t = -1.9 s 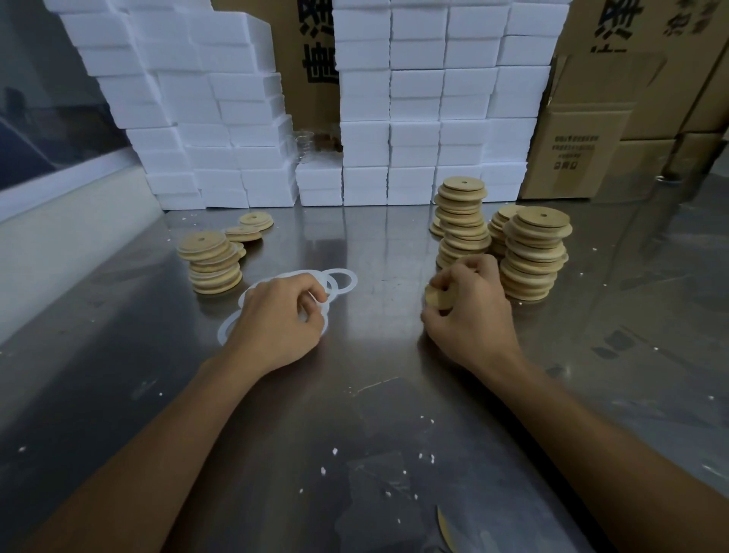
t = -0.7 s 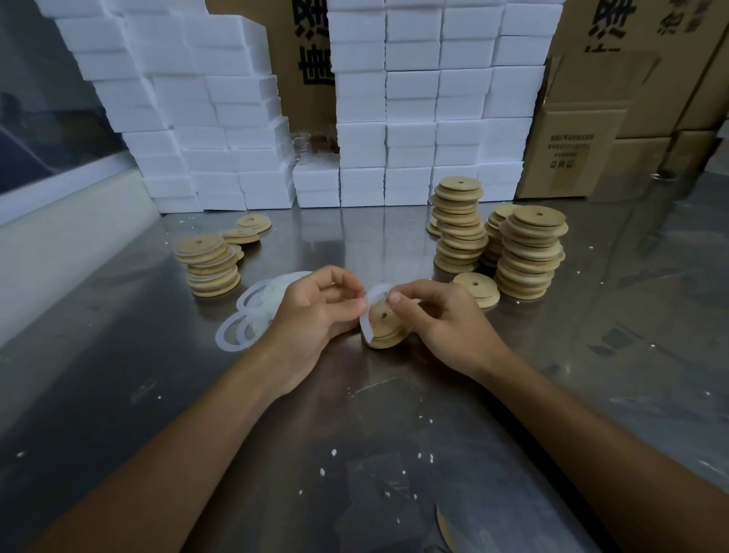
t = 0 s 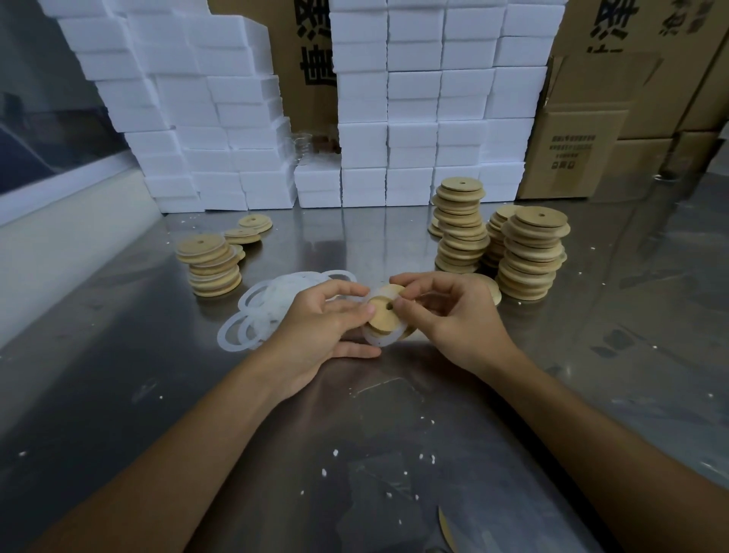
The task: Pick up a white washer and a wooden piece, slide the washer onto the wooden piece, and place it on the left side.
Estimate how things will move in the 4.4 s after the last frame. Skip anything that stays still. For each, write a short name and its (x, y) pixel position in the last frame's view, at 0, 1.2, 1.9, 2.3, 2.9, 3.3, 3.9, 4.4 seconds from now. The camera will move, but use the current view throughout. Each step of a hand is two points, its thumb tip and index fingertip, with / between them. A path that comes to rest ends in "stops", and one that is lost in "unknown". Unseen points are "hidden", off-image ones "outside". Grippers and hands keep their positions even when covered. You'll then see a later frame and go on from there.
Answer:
round wooden lid with hole: (387, 310) (375, 310) (368, 308) (372, 310) (365, 314) stops
white ring washer: (385, 316) (374, 313) (369, 312) (372, 313) (365, 312) stops
left hand: (373, 308)/(371, 294) (355, 291)/(350, 294) (344, 305)/(341, 309) (345, 314)/(343, 315) (354, 302)/(360, 280) (355, 289)/(360, 290) (365, 299)/(367, 289) (352, 297)/(348, 299)
right hand: (397, 304)/(398, 303) (399, 298)/(398, 299) (394, 306)/(394, 308) (396, 304)/(396, 304) (388, 298)/(384, 297) (387, 299)/(386, 301) stops

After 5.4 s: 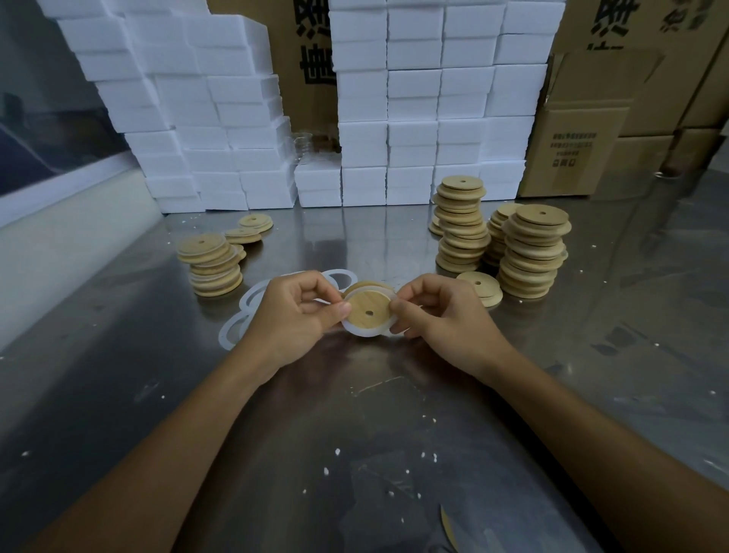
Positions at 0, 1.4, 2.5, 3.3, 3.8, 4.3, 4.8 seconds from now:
round wooden lid with hole: (368, 309) (367, 309) (365, 312) (373, 310) (370, 309) (378, 314) (272, 233)
white ring washer: (369, 311) (369, 311) (371, 313) (373, 309) (371, 308) (378, 314) (272, 235)
left hand: (345, 309)/(339, 308) (352, 295)/(355, 291) (357, 298)/(353, 296) (363, 295)/(366, 294) (351, 296)/(351, 295) (350, 302)/(349, 310) (250, 250)/(254, 252)

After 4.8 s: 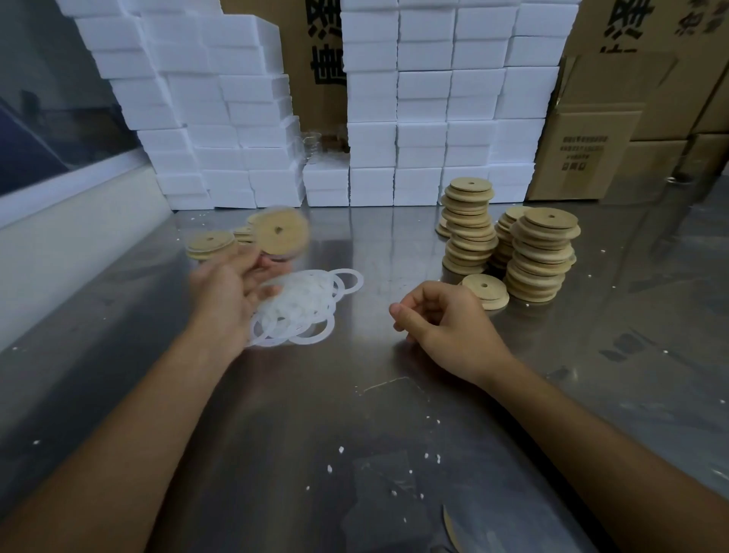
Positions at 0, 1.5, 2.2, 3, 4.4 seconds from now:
round wooden lid with hole: (280, 231) hidden hidden (212, 308) (212, 308)
white ring washer: (280, 234) hidden hidden (212, 311) (212, 311)
round wooden lid with hole: (485, 292) (465, 297) (465, 297) (457, 302) (404, 315)
left hand: (258, 248)/(261, 250) (281, 279)/(272, 276) (229, 276)/(239, 274) (297, 297)/(294, 299) (365, 299)/(363, 293)
right hand: (393, 305)/(399, 314) (437, 306)/(454, 286) (447, 304)/(462, 291) (429, 305)/(454, 289) (404, 284)/(401, 299)

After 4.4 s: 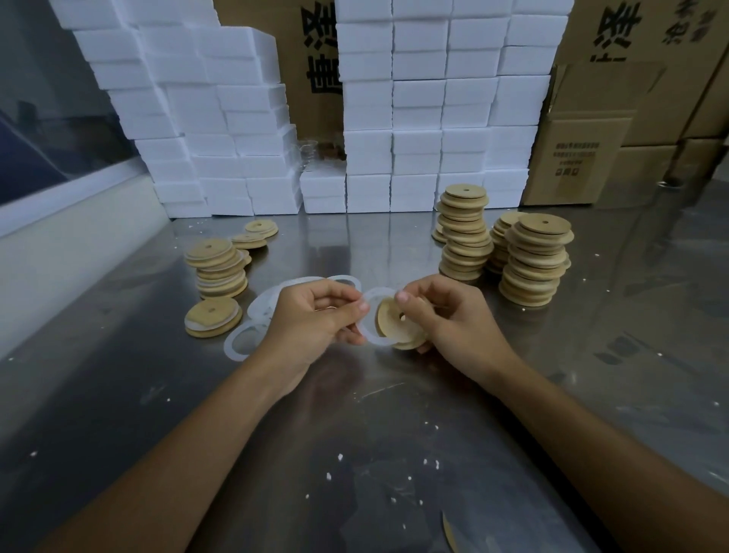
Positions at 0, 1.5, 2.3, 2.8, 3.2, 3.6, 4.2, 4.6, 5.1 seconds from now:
round wooden lid with hole: (401, 322) (383, 316) (383, 316) (379, 314) (372, 314) (372, 314) (383, 322) (382, 316) (386, 314)
left hand: (363, 306)/(360, 300) (359, 298)/(357, 302) (354, 300)/(355, 308) (363, 306)/(359, 301) (363, 303)/(358, 303) (356, 306)/(352, 305) (384, 301)/(382, 298) (373, 309)/(370, 310) (371, 305)/(364, 308)
right hand: (401, 291)/(398, 305) (400, 297)/(403, 301) (399, 300)/(400, 307) (401, 308)/(396, 303) (393, 310)/(396, 310) (394, 314)/(396, 313) (392, 303)/(386, 299) (399, 306)/(403, 309) (403, 299)/(407, 302)

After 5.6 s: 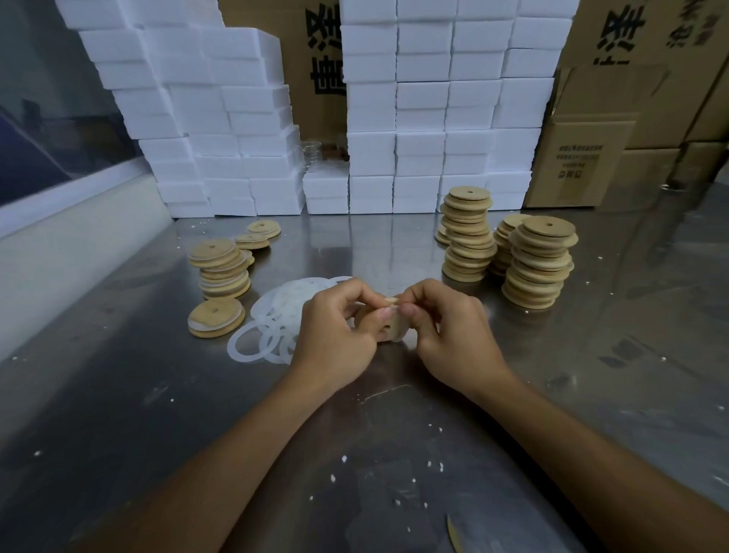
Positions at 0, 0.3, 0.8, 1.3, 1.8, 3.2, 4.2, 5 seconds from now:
round wooden lid with hole: (388, 320) (386, 323) (383, 319) (379, 315) (387, 320) (207, 283) (208, 305) (208, 305)
white ring washer: (392, 323) (390, 326) (386, 322) (382, 315) (388, 319) (207, 285) (208, 309) (208, 309)
round wooden lid with hole: (548, 229) (548, 229) (548, 229) (548, 229) (548, 229) (548, 229) (547, 227) (508, 236)
left hand: (390, 307)/(391, 307) (383, 307)/(384, 309) (373, 305)/(371, 308) (363, 301)/(365, 301) (382, 302)/(386, 305) (193, 304)/(211, 294) (358, 324)/(336, 315) (337, 313)/(324, 321)
right hand: (405, 307)/(400, 311) (403, 307)/(399, 309) (405, 314)/(405, 317) (401, 309)/(401, 309) (406, 305)/(400, 306) (440, 278)/(439, 282) (504, 254)/(531, 226) (502, 239)/(513, 229)

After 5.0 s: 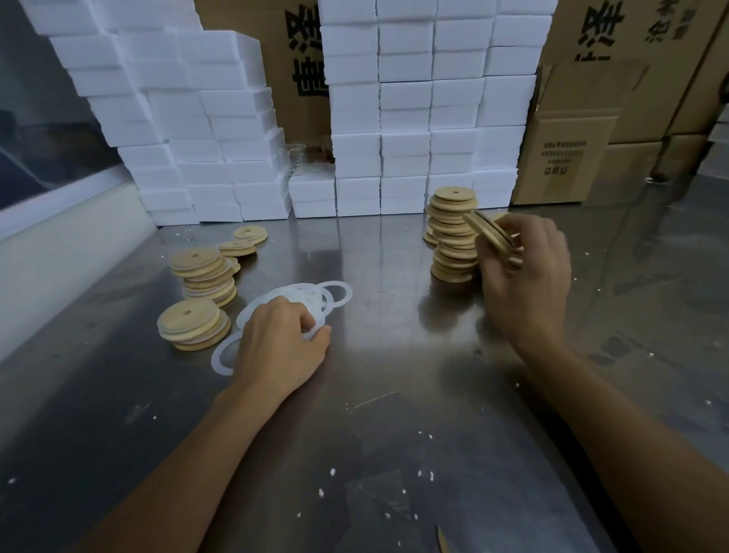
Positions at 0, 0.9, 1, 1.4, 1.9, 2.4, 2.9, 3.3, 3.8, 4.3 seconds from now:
round wooden lid with hole: (493, 237) (432, 286) (431, 283) (384, 304) (374, 323) (377, 320) (375, 321) (373, 323) stops
white ring washer: hidden (355, 308) (359, 309) (372, 306) (373, 327) (375, 315) (374, 322) (373, 327) stops
left hand: (324, 320)/(312, 329) (330, 284)/(337, 295) (334, 285)/(340, 296) (338, 287)/(349, 295) (362, 306)/(354, 301) (358, 300)/(357, 304) (350, 310)/(350, 311) (348, 314)/(350, 313) stops
right hand: (487, 240)/(498, 229) (418, 289)/(425, 272) (418, 295)/(423, 278) (391, 281)/(375, 304) (383, 297)/(386, 318) (389, 293)/(394, 303) (389, 302)/(394, 309) (390, 313)/(396, 316) stops

